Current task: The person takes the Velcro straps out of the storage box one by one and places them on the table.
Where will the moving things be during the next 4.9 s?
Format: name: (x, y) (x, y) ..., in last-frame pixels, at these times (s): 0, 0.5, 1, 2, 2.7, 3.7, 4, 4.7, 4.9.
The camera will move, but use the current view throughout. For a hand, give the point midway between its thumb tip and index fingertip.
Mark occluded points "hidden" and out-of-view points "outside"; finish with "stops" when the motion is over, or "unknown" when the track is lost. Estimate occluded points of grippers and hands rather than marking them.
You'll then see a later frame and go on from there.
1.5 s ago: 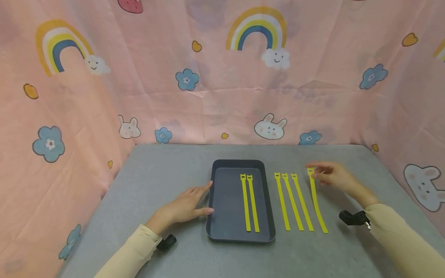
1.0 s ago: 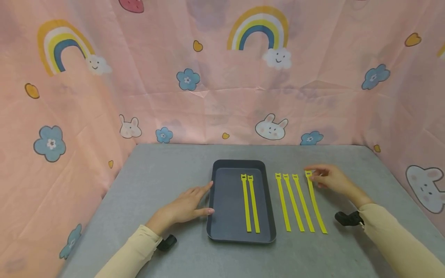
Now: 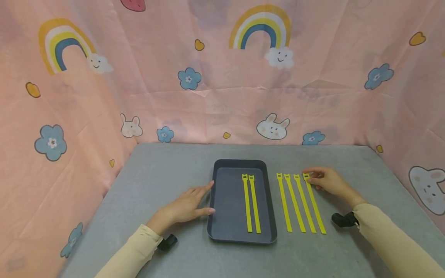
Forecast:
right hand: (309, 175) (309, 176) (309, 176) (309, 169) (279, 158) (251, 169) (250, 173) (248, 178) (247, 179)

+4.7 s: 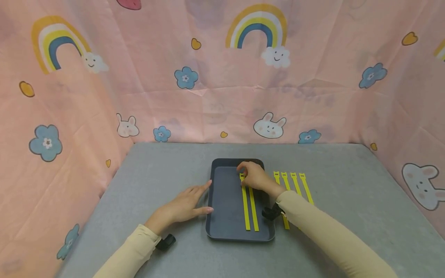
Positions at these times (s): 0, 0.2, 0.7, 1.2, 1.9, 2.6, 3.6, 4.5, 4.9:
yellow Velcro strap: (245, 202) (245, 202) (234, 202) (229, 202) (228, 202) (228, 201) (228, 201) (229, 198) (230, 192)
right hand: (245, 177) (245, 178) (238, 178) (230, 178) (232, 169) (233, 177) (232, 178) (231, 171) (232, 163)

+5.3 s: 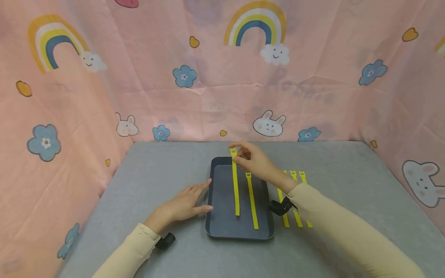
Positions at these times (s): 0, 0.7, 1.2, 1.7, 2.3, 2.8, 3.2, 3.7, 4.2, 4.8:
yellow Velcro strap: (236, 183) (262, 166) hidden (314, 189) (326, 196) (322, 196) (319, 194) (319, 195) (319, 196) (324, 203)
right hand: (237, 153) (275, 139) (302, 145) (324, 159) (325, 166) (322, 167) (318, 169) (316, 172) (315, 172) (315, 158)

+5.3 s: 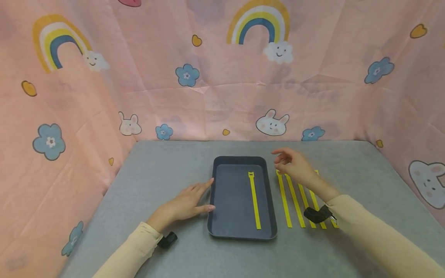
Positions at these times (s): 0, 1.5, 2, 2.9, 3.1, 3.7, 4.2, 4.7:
yellow Velcro strap: (254, 200) (246, 202) (241, 200) stops
right hand: (279, 159) (244, 182) (241, 169) (245, 174) stops

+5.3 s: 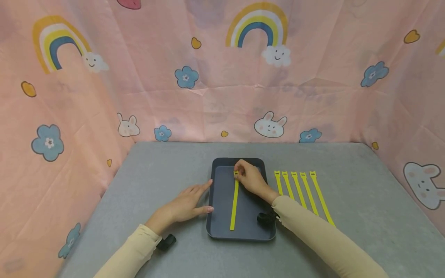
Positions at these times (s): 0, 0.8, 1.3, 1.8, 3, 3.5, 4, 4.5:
yellow Velcro strap: (235, 200) (238, 184) (246, 174) (269, 164) (342, 183) (347, 197) (338, 198) (332, 199)
right hand: (241, 173) (243, 157) (255, 147) (280, 135) (349, 152) (350, 164) (342, 165) (332, 166)

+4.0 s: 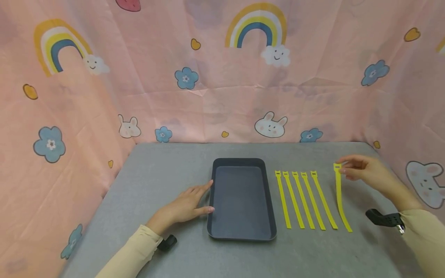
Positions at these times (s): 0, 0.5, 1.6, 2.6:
right hand: (343, 164) (333, 166) (326, 172) (327, 172)

